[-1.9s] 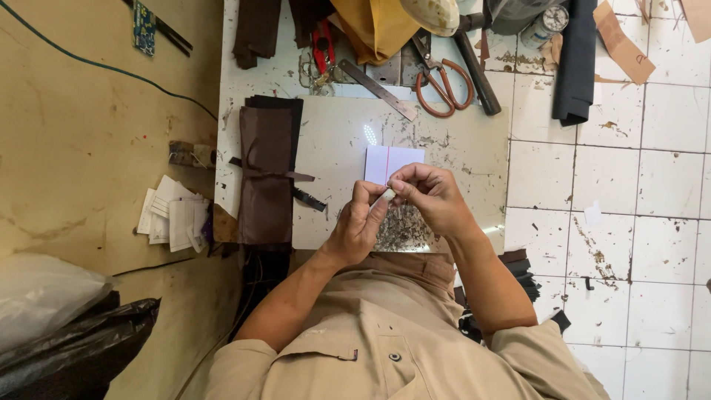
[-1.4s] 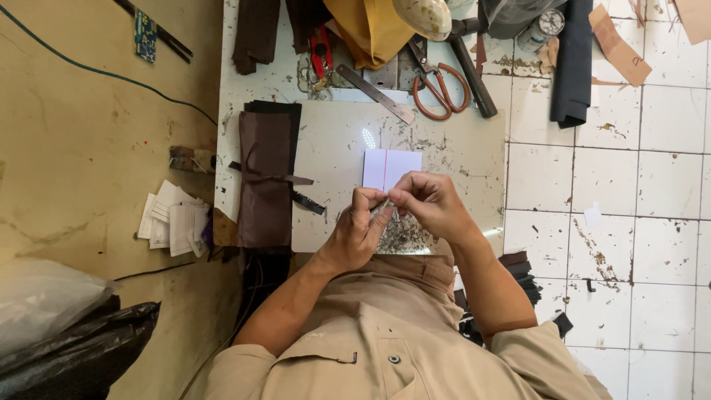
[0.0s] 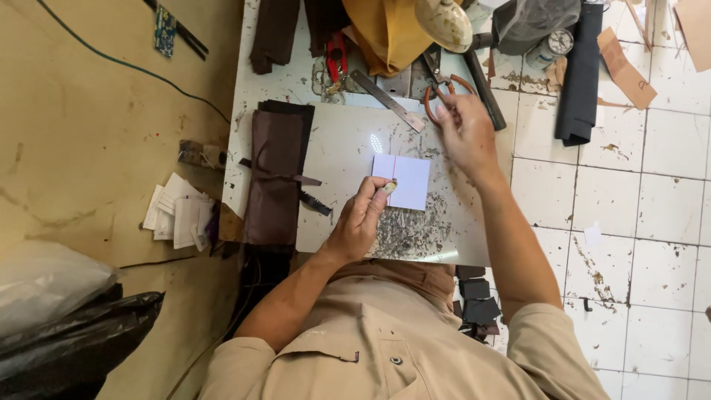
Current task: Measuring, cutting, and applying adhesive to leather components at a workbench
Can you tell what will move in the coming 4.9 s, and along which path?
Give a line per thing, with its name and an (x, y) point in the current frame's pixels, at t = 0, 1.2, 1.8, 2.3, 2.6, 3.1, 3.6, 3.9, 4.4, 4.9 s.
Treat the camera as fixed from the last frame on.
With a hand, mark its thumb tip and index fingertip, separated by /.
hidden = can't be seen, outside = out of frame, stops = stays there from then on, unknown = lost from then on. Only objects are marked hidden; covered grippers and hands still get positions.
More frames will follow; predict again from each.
small white stick: (384, 192) (392, 205) (396, 209) stops
scissors with reddish-brown handles: (441, 88) (439, 235) (435, 239) (435, 238) (434, 238) (442, 239) (435, 239) (444, 239) (437, 243) (436, 243)
left hand: (377, 193)/(390, 192) (396, 208)/(400, 196) (395, 215)/(400, 207) (397, 214)/(404, 207) (401, 211)/(406, 205) (403, 212)/(403, 195) (404, 217)/(399, 205) stops
right hand: (437, 107)/(444, 102) (421, 257)/(436, 228) (415, 257)/(429, 230) (418, 258)/(427, 228) (419, 254)/(426, 230) (419, 259)/(436, 232) (417, 254)/(428, 233) (420, 252)/(436, 232) (414, 257)/(430, 235) (412, 259)/(429, 233)

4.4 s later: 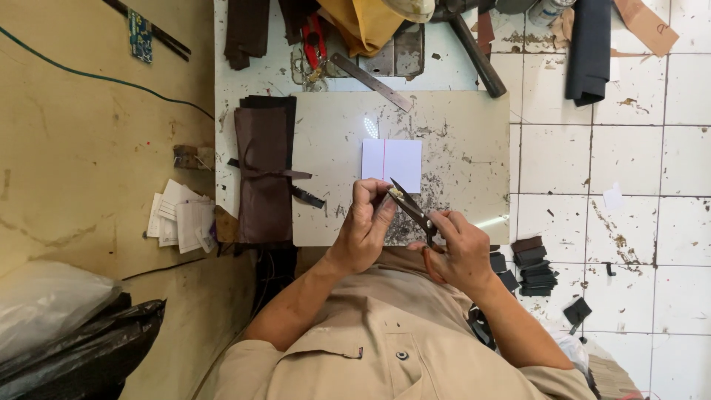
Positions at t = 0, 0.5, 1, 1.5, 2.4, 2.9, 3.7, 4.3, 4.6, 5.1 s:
small white stick: (387, 199) (388, 200) (387, 199) (388, 196) (385, 197) (383, 196) (368, 197) (356, 207) (373, 239) (339, 186)
scissors with reddish-brown handles: (429, 228) (429, 228) (439, 224) (429, 226) (427, 227) (428, 229) (434, 216) (445, 208) (447, 199) (432, 193)
left hand: (387, 202)/(388, 192) (390, 206)/(390, 197) (393, 203)/(391, 192) (387, 202)/(391, 192) (384, 200)/(388, 189) (384, 198)/(388, 189) (398, 203)/(383, 184) (380, 206)/(380, 221) (399, 249)/(387, 257) (368, 193)/(366, 195)
right hand: (411, 243)/(426, 218) (411, 244)/(425, 217) (418, 239)/(431, 216) (410, 243)/(425, 218) (408, 242)/(425, 218) (411, 241)/(426, 220) (417, 221)/(432, 203) (439, 211)/(447, 194) (442, 206)/(444, 187) (436, 189)/(432, 181)

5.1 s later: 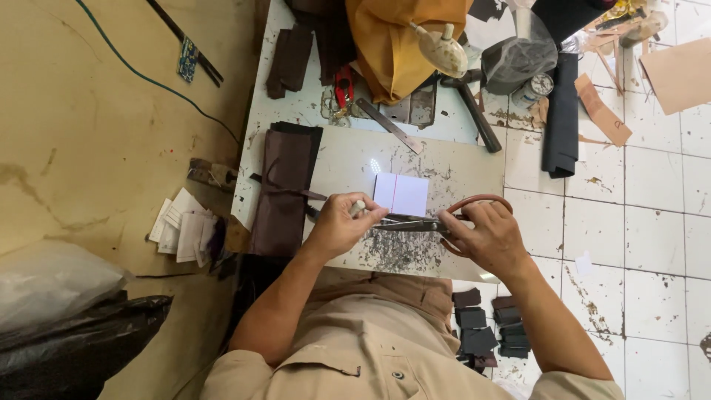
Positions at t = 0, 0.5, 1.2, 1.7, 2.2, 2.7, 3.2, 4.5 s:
scissors with reddish-brown handles: (438, 224) (404, 134) (401, 110) stops
square container of amber glue: hidden hidden hidden hidden hidden (463, 165) (446, 218) (461, 205)
glue-stained white paper cover with black patch: (489, 22) (489, 22) (489, 22) (489, 22) (477, 11) (486, 142) (462, 194) (614, 200)
left hand: (382, 217)/(379, 219) (346, 185)/(358, 190) (366, 198)/(365, 193) (368, 199)/(366, 191) (365, 197)/(363, 187) (363, 189)/(357, 180) (375, 195)/(365, 179) (465, 234)/(442, 171)
right hand: (443, 220)/(440, 212) (404, 148)/(405, 125) (410, 115)/(407, 96) (464, 54)/(496, 19) (464, 35)/outside (478, 172)/(507, 142) (440, 233)/(461, 199) (665, 214)/(628, 195)

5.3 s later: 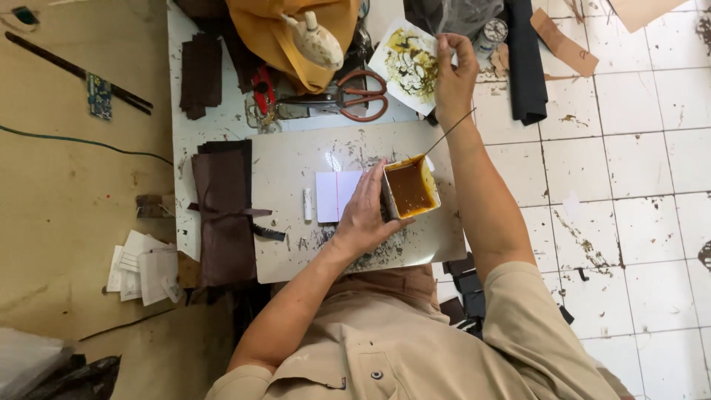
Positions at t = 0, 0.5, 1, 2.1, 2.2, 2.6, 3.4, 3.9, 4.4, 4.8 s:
glue-stained white paper cover with black patch: (409, 67) (412, 65) (395, 84) (375, 94) (375, 94) (375, 94) (386, 97) (387, 83) stops
dark-handled hammer: (389, 64) (389, 64) (389, 64) (389, 64) (389, 64) (389, 64) (389, 64) (389, 64) (416, 93) (409, 60)
small dark leather piece: (413, 31) (413, 31) (413, 31) (413, 31) (391, 15) (387, 23) (348, 95) stops
right hand: (443, 40)/(439, 44) (450, 42)/(441, 57) (423, 57)/(416, 56) (397, 67)/(396, 30) (397, 65)/(390, 37) (393, 63)/(391, 42) (401, 81)/(401, 71) (403, 77)/(400, 81) (413, 119)/(424, 75) (427, 92)/(426, 62)

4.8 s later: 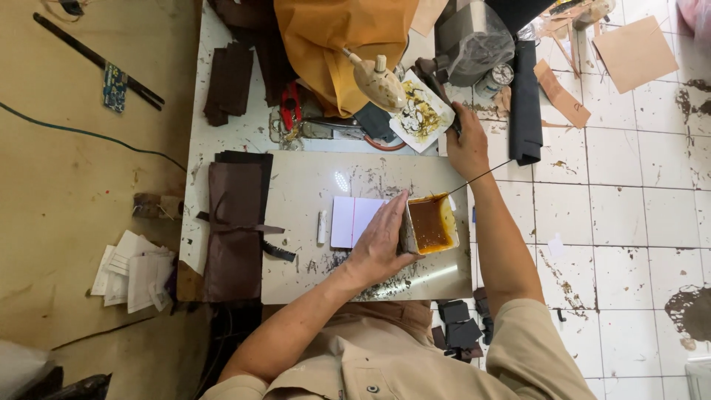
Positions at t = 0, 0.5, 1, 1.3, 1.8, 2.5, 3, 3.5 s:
square container of amber glue: (429, 226) (429, 226) (436, 219) (445, 204) stops
dark-handled hammer: (443, 99) (424, 74) (418, 72) hidden hidden hidden hidden hidden
left hand: (421, 258)/(406, 192) (422, 257)/(405, 191) (424, 247)/(413, 185) (428, 254)/(418, 181) (358, 259)/(341, 229) (366, 263)/(349, 233) (369, 263)/(355, 234) (371, 262)/(358, 234)
right hand: (451, 129)/(454, 101) (430, 109)/(434, 82) (475, 221)/(471, 196) (425, 238)/(478, 193) (440, 250)/(472, 231) (442, 254)/(458, 241) (446, 255)/(459, 243) (449, 256)/(459, 247)

